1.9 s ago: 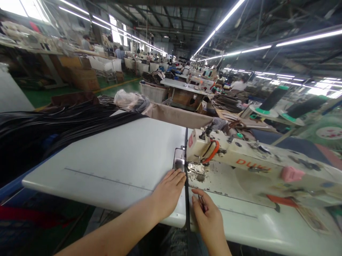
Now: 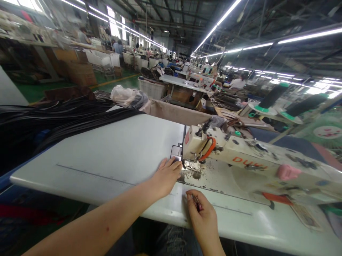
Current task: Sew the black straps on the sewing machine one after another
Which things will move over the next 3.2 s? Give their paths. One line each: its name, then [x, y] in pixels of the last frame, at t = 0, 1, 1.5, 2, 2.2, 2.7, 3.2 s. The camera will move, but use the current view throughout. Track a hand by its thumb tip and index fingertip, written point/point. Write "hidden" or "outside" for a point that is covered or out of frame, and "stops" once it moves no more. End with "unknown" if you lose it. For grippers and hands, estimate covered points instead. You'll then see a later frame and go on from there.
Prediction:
black strap: [184, 135] [176, 132] [170, 135] [167, 143] [168, 144] [152, 165] [141, 172]
pink thread snips: [197, 203] [197, 206] [197, 206] [195, 204] [195, 205] [199, 209] outside
left hand: [178, 175]/[183, 166] [180, 158]/[180, 157] [176, 162]/[178, 163] [179, 174]/[180, 172] [181, 174]/[181, 173] [177, 192]/[182, 181] [183, 193]/[184, 190]
right hand: [188, 195]/[186, 196] [189, 196]/[187, 198] [189, 197]/[186, 198] [189, 197]/[185, 197] [189, 198]/[185, 198] [191, 200]/[187, 201] [243, 247]/[227, 243]

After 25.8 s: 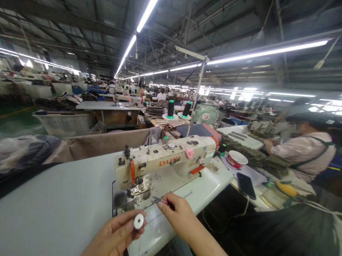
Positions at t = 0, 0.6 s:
pink thread snips: [162, 202] [149, 225]
right hand: [159, 202]/[165, 209] [150, 226]/[159, 235]

